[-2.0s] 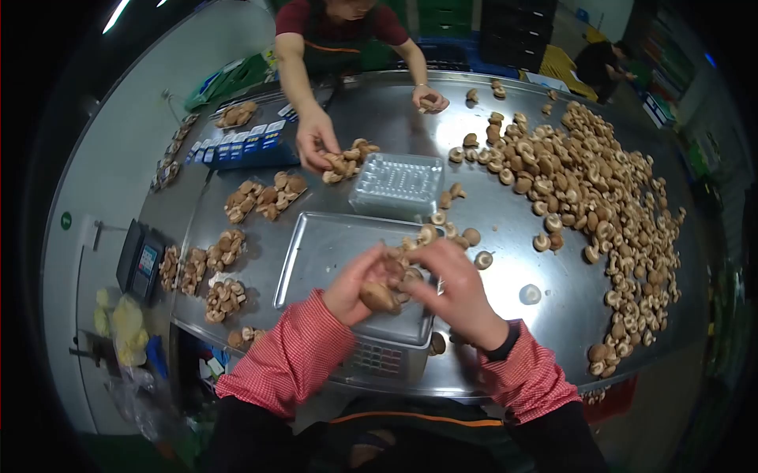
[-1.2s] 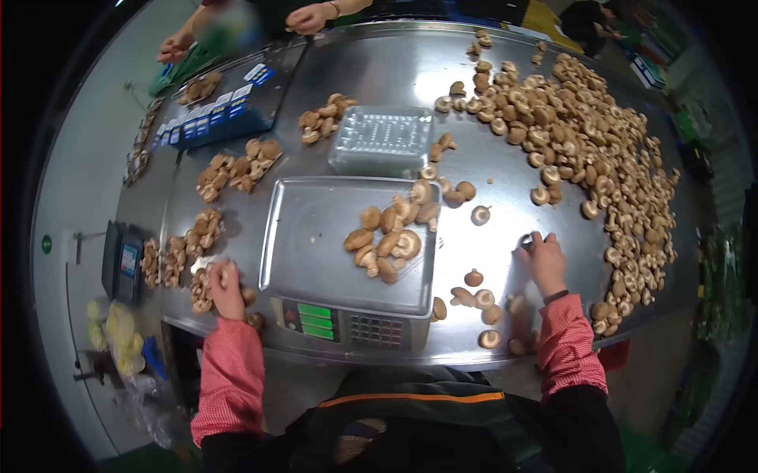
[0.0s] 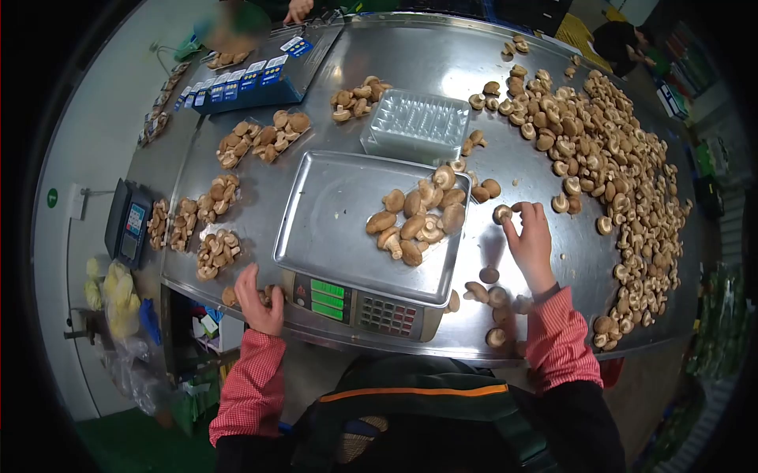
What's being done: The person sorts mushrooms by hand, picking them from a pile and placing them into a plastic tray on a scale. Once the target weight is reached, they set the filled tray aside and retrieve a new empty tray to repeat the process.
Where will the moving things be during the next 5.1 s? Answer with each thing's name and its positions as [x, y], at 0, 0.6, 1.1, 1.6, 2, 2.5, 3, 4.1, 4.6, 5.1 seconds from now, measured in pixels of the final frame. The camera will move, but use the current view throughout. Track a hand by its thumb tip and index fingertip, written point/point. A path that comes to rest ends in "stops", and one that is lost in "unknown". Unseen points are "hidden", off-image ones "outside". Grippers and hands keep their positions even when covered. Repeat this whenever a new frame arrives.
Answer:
clear plastic tray filled with mushrooms: [417, 219] [422, 214] [423, 218] [417, 216] [414, 217] [363, 191] [272, 64] [270, 49] stops
pile of loose brown mushrooms: [604, 160] [604, 160] [604, 160] [604, 160] [604, 160] [604, 160] [604, 160] [604, 160] [601, 174] [586, 162]
small brown mushroom: [502, 214] [506, 204] [432, 210] hidden hidden hidden hidden hidden hidden hidden
left hand: [275, 290]/[255, 266] [410, 256]/[409, 203] [410, 248]/[405, 187] [316, 240]/[318, 228] [370, 247]/[361, 236] [320, 224]/[317, 202] [254, 95]/[247, 89] [534, 266]/[545, 239] [612, 353]/[620, 345] [605, 288]/[609, 275]
right hand: [503, 223]/[515, 211] [501, 206]/[506, 204] [425, 201]/[451, 208] [494, 221]/[493, 227] [470, 213]/[471, 207] [440, 154]/[446, 150] [426, 152]/[428, 149] [574, 273]/[595, 256] [669, 295]/[669, 299] [633, 267]/[635, 256]

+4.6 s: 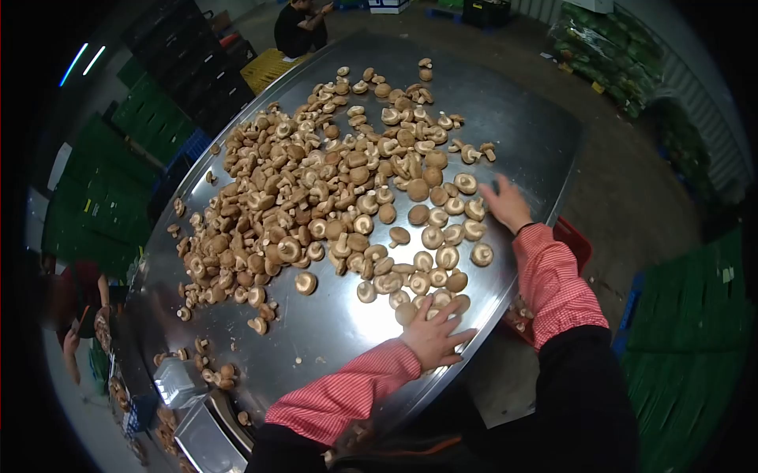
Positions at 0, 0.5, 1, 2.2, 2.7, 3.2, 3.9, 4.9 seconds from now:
pile of loose brown mushrooms: [320, 189] [309, 193] [312, 199] [298, 212] [295, 212] [300, 213] [294, 220] [297, 223]
left hand: [457, 359]/[466, 335] [357, 336]/[348, 321] [314, 248]/[300, 211] [288, 370]/[263, 345] [309, 392]/[296, 356] [287, 362]/[260, 336] [223, 266]/[194, 247] [294, 384]/[275, 349]
right hand: [481, 187]/[498, 178] [350, 288]/[360, 257] [425, 149]/[440, 146] [539, 263]/[553, 239] [327, 368]/[318, 333] [332, 307]/[327, 272] [251, 195]/[251, 167] [337, 360]/[298, 340]

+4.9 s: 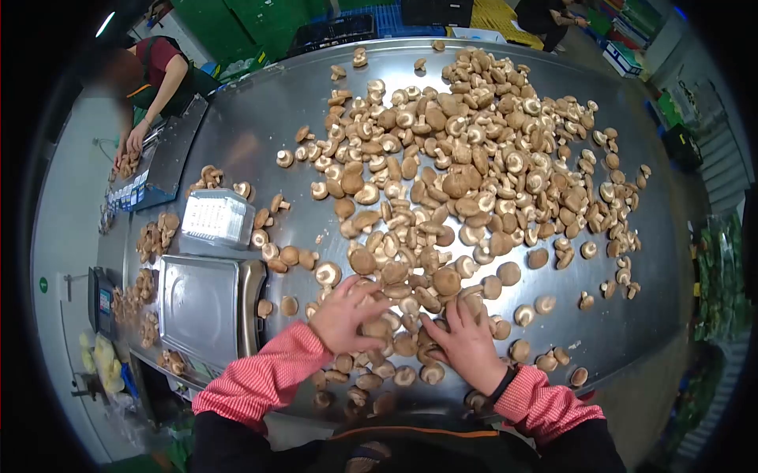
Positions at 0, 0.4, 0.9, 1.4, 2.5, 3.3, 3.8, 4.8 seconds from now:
pile of loose brown mushrooms: [456, 177] [449, 179] [459, 185] [481, 193] [491, 176] [496, 185] [504, 216] [500, 197]
brown mushroom: hidden [479, 222] [505, 248] [606, 401] hidden hidden hidden hidden
brown mushroom: hidden hidden hidden hidden hidden [491, 249] [614, 390] hidden
left hand: [378, 344]/[391, 302] [367, 321]/[361, 275] [383, 305]/[384, 269] [448, 249]/[449, 228] [390, 299]/[390, 261] [457, 276]/[475, 235] [445, 314]/[454, 275] [435, 283]/[442, 251]
right hand: [437, 355]/[426, 315] [479, 256]/[484, 224] [509, 263]/[522, 263] [619, 400]/[621, 401] [432, 297]/[442, 255] [496, 271]/[502, 245] [616, 393]/[623, 384] [505, 298]/[522, 272]

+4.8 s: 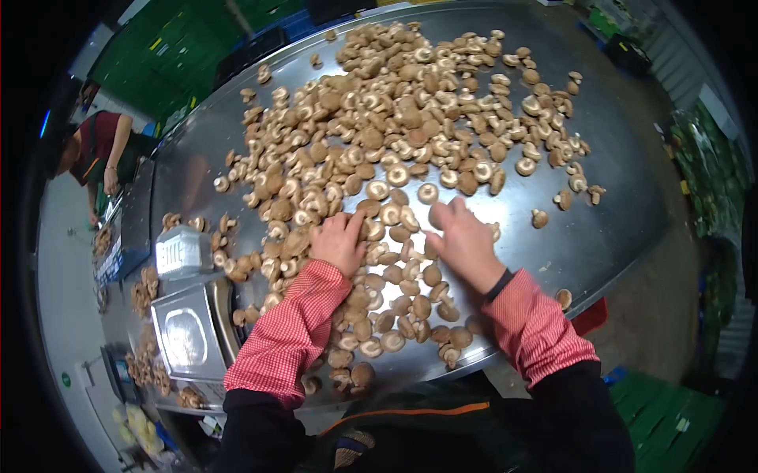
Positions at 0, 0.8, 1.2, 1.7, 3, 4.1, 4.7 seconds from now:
pile of loose brown mushrooms: [373, 142] [394, 152] [404, 148] [420, 113] [378, 126] [358, 160] [340, 192]
brown mushroom: hidden [490, 316] [610, 334] hidden hidden hidden hidden
left hand: [363, 244]/[358, 212] [489, 332]/[507, 296] [469, 302]/[479, 275] [451, 202]/[456, 174] [397, 88]/[382, 57] [341, 281]/[328, 237] [311, 319]/[290, 290]
right hand: [428, 237]/[437, 206] [481, 314]/[474, 298] [603, 340]/[623, 331] [536, 249]/[538, 224] [466, 66]/[478, 54] [415, 255]/[405, 229] [400, 191]/[407, 176]

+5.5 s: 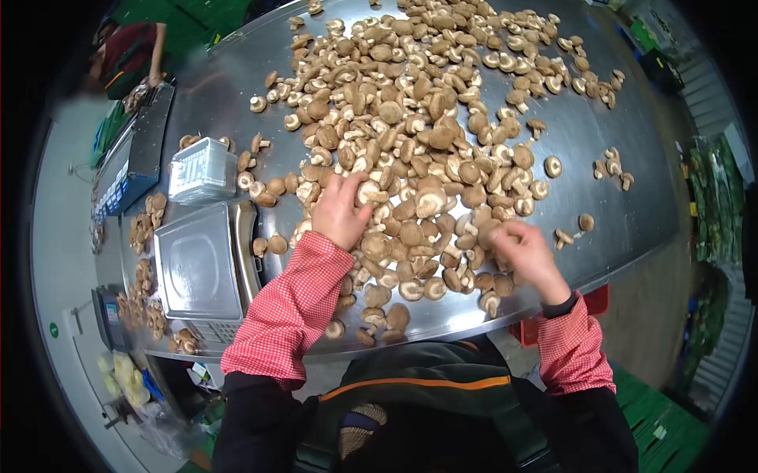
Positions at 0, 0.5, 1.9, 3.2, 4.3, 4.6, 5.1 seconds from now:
pile of loose brown mushrooms: [409, 136] [408, 128] [408, 128] [396, 134] [400, 115] [400, 115] [397, 121]
brown mushroom: [490, 234] [427, 271] [473, 282] hidden hidden hidden hidden
left hand: [366, 203]/[363, 178] [419, 282]/[423, 259] [471, 295]/[479, 264] [363, 291]/[352, 241] [312, 334]/[308, 281] [316, 337]/[296, 285] [392, 269]/[352, 208]
right hand: [489, 238]/[489, 232] [412, 278]/[414, 258] [478, 261]/[467, 251] [399, 245]/[434, 204] [399, 337]/[417, 285] [407, 334]/[415, 284] [409, 260]/[434, 214]

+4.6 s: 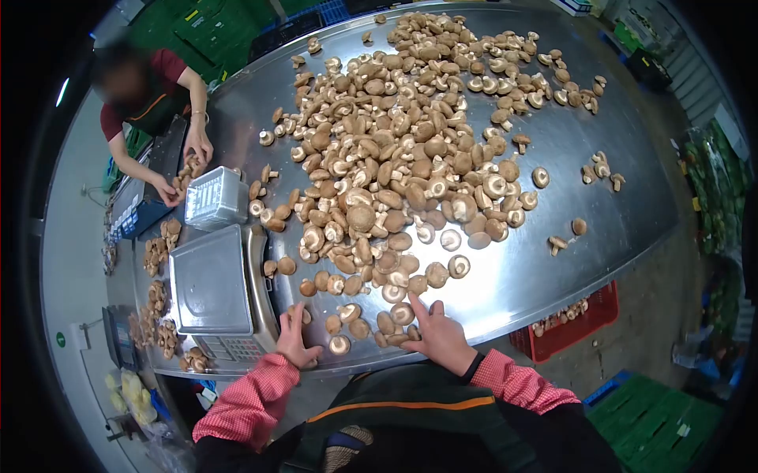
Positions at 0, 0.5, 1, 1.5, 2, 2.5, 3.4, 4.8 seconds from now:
empty clear plastic tray: [213, 195] [213, 195] [213, 195] [213, 195] [213, 195] [213, 195] [217, 201] [216, 285]
pile of loose brown mushrooms: [397, 142] [391, 149] [383, 134] [400, 143] [389, 142] stops
left hand: [323, 353]/[303, 302] [392, 283]/[353, 227] [319, 249]/[295, 220] [297, 257]/[289, 239] [333, 296]/[299, 256] [231, 327]/[229, 315] [226, 326]/[226, 316] [202, 298]/[211, 282]
right hand: [409, 345]/[414, 296] [407, 272]/[429, 230] [460, 190]/[473, 147] [458, 289]/[458, 273] [372, 343]/[369, 319] [205, 229]/[205, 218] [214, 228]/[217, 224] [222, 330]/[218, 319]

